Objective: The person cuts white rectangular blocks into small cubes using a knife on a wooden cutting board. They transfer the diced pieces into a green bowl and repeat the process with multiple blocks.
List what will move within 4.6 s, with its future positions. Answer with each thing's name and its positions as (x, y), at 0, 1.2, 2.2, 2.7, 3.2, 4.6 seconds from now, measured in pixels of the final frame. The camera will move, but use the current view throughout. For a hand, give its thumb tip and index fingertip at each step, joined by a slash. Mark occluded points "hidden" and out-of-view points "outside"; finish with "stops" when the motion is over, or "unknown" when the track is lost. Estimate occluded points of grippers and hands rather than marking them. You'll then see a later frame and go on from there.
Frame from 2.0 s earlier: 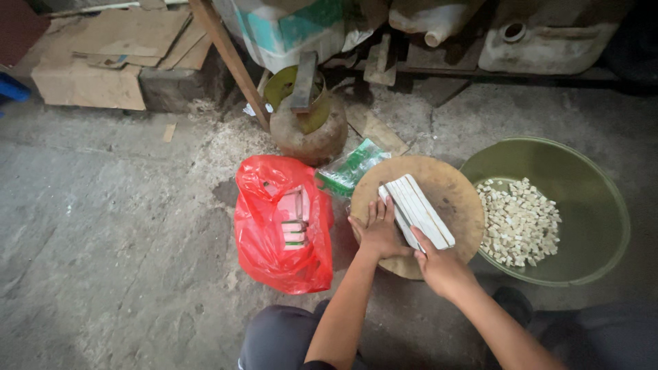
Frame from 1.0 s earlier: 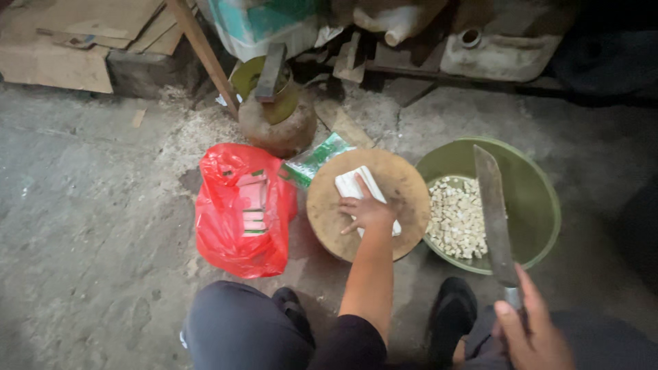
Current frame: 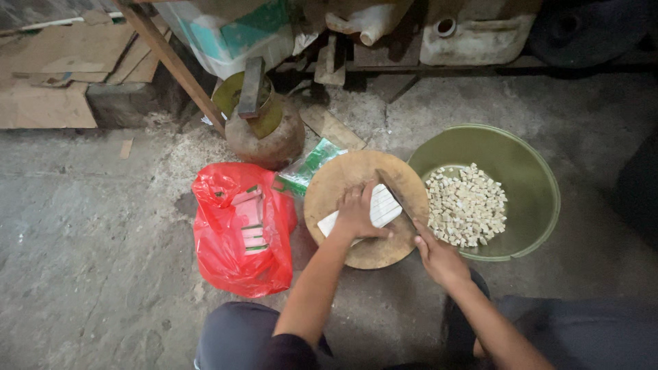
long kitchen knife: (402, 206) (388, 199) (413, 192) (382, 200) (382, 198) (413, 192)
white block sliced into strips: (360, 215) (353, 218) (355, 218) (349, 222) stops
left hand: (384, 238)/(369, 183) (386, 224)/(382, 199) (384, 226)/(379, 199) (381, 230)/(377, 202) (381, 229)/(375, 199) (373, 234)/(374, 204)
right hand: (416, 237)/(417, 216) (409, 244)/(406, 216) (428, 223)/(430, 204) (403, 250)/(403, 223) (403, 233)/(404, 215) (426, 228)/(427, 207)

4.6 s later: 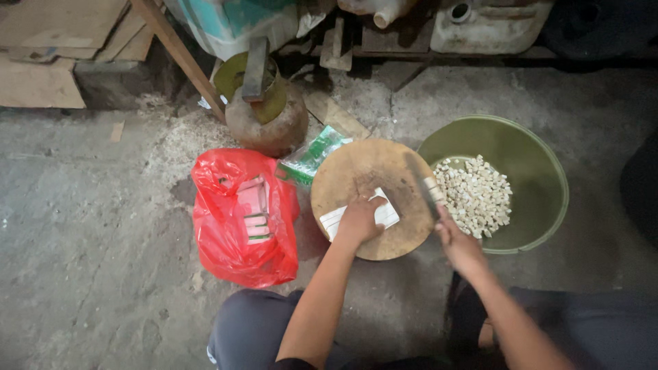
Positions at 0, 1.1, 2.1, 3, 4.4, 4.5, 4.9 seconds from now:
long kitchen knife: (426, 189) (392, 201) (380, 204) (378, 206) (374, 209) (379, 207) (457, 188)
left hand: (383, 230)/(385, 200) (382, 228)/(379, 200) (379, 233)/(379, 207) (379, 231)/(374, 208) (376, 232)/(372, 210) (377, 232)/(372, 209) (378, 244)/(370, 203)
right hand: (438, 226)/(439, 204) (415, 236)/(416, 217) (396, 246)/(396, 220) (399, 256)/(399, 230) (390, 249)/(390, 223) (393, 243)/(392, 219) (459, 220)/(464, 202)

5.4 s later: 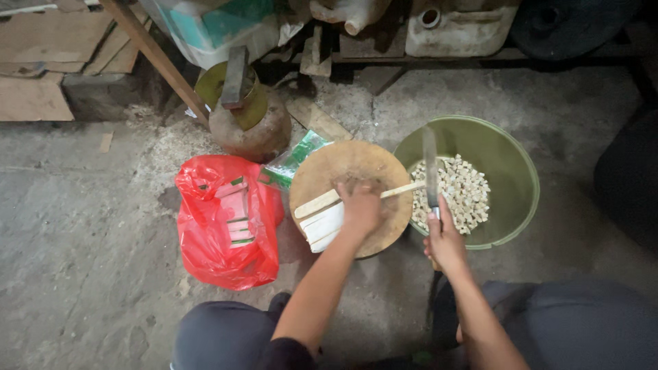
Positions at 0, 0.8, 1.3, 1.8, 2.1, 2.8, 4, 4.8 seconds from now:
long kitchen knife: (432, 177) (406, 181) (389, 169) (391, 161) (391, 158) (379, 160) (381, 206) (374, 208)
white block sliced into strips: (324, 221) (324, 221) (330, 222) (331, 224) (331, 223) (329, 224) (333, 224) (348, 218)
left hand: (387, 215)/(381, 191) (377, 206)/(379, 206) (318, 205)/(318, 189) (349, 250)/(332, 193) (349, 243)/(326, 194) (341, 244)/(323, 196) (346, 244)/(321, 203) (363, 224)/(339, 194)
right hand: (430, 217)/(441, 197) (413, 220)/(419, 201) (392, 211)/(405, 200) (389, 205)/(400, 192) (395, 204)/(403, 188) (384, 202)/(390, 188) (393, 241)/(401, 226) (387, 246)/(395, 227)

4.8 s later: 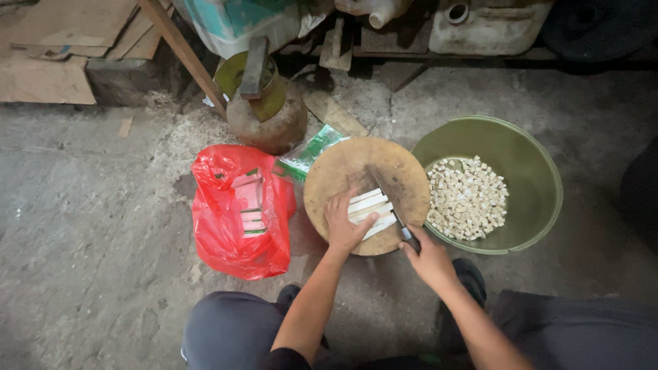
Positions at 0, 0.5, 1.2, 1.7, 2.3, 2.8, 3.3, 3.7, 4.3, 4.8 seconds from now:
long kitchen knife: (392, 206) (396, 208) (394, 213) (398, 206) (392, 204) (391, 209) (390, 204) (381, 209) (381, 206) (374, 206)
left hand: (380, 221)/(357, 189) (377, 234)/(361, 180) (386, 231)/(368, 191) (375, 231)/(365, 198) (367, 223)/(362, 200) (343, 211)/(323, 194) (380, 237)/(373, 204) (373, 234)/(369, 212) (372, 236)/(367, 213) (368, 235)/(361, 210)
right hand: (403, 244)/(411, 225) (406, 244)/(414, 225) (408, 248)/(414, 230) (409, 244)/(416, 227) (412, 244)/(414, 221) (404, 254)/(404, 232) (408, 251)/(409, 227) (406, 262)/(406, 233) (400, 243)/(399, 219) (398, 259)/(396, 230)

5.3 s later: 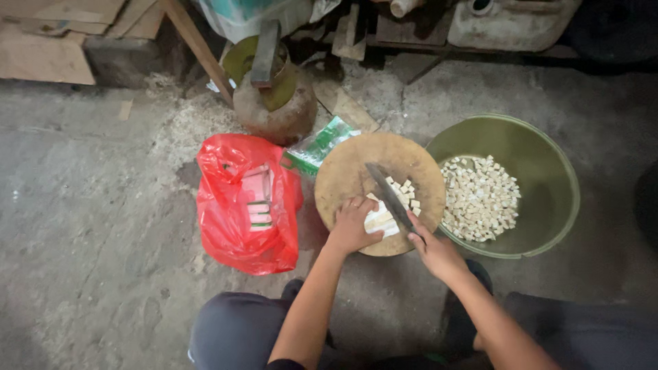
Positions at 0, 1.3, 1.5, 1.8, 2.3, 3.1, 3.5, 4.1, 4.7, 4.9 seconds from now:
long kitchen knife: (393, 201) (382, 210) (374, 201) (389, 201) (472, 176) (397, 204) (411, 206) (395, 200) stops
white block sliced into strips: (373, 221) (370, 223) (369, 220) (369, 222) (370, 222) (383, 210) stops
left hand: (381, 235)/(375, 210) (381, 234)/(375, 209) (381, 232)/(376, 207) (380, 232)/(375, 208) (381, 243)/(374, 199) (387, 230)/(351, 184) (392, 227)/(386, 198) (389, 223)/(388, 209) (387, 220)/(385, 201) (387, 220)/(386, 201)
right hand: (410, 239)/(410, 214) (404, 260)/(403, 230) (395, 252)/(394, 226) (405, 235)/(407, 213) (471, 210)/(483, 188) (413, 242)/(414, 217) (419, 243)/(426, 220) (411, 237)/(412, 212) (417, 254)/(418, 226) (416, 253)/(416, 225)

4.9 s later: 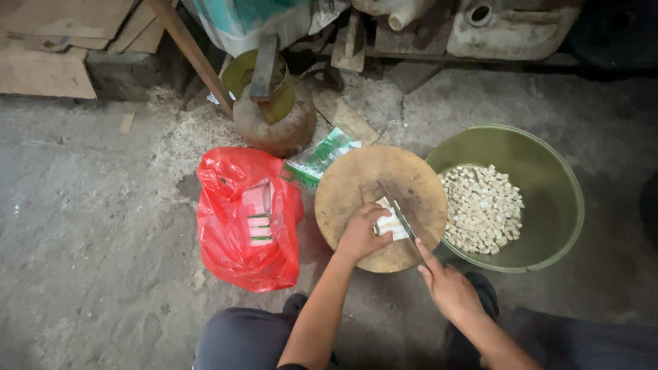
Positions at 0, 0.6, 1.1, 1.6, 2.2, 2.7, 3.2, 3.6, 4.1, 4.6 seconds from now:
long kitchen knife: (400, 216) (401, 214) (392, 211) (398, 213) (387, 211) (389, 220) (387, 215) (398, 220) (386, 218) (394, 214)
right hand: (420, 269)/(420, 239) (425, 266)/(426, 238) (408, 261)/(409, 233) (416, 265)/(418, 235) (403, 261)/(405, 233) (408, 274)/(410, 243) (403, 260)/(404, 233) (413, 271)/(416, 241) (405, 274)/(405, 243) (409, 255)/(412, 227)

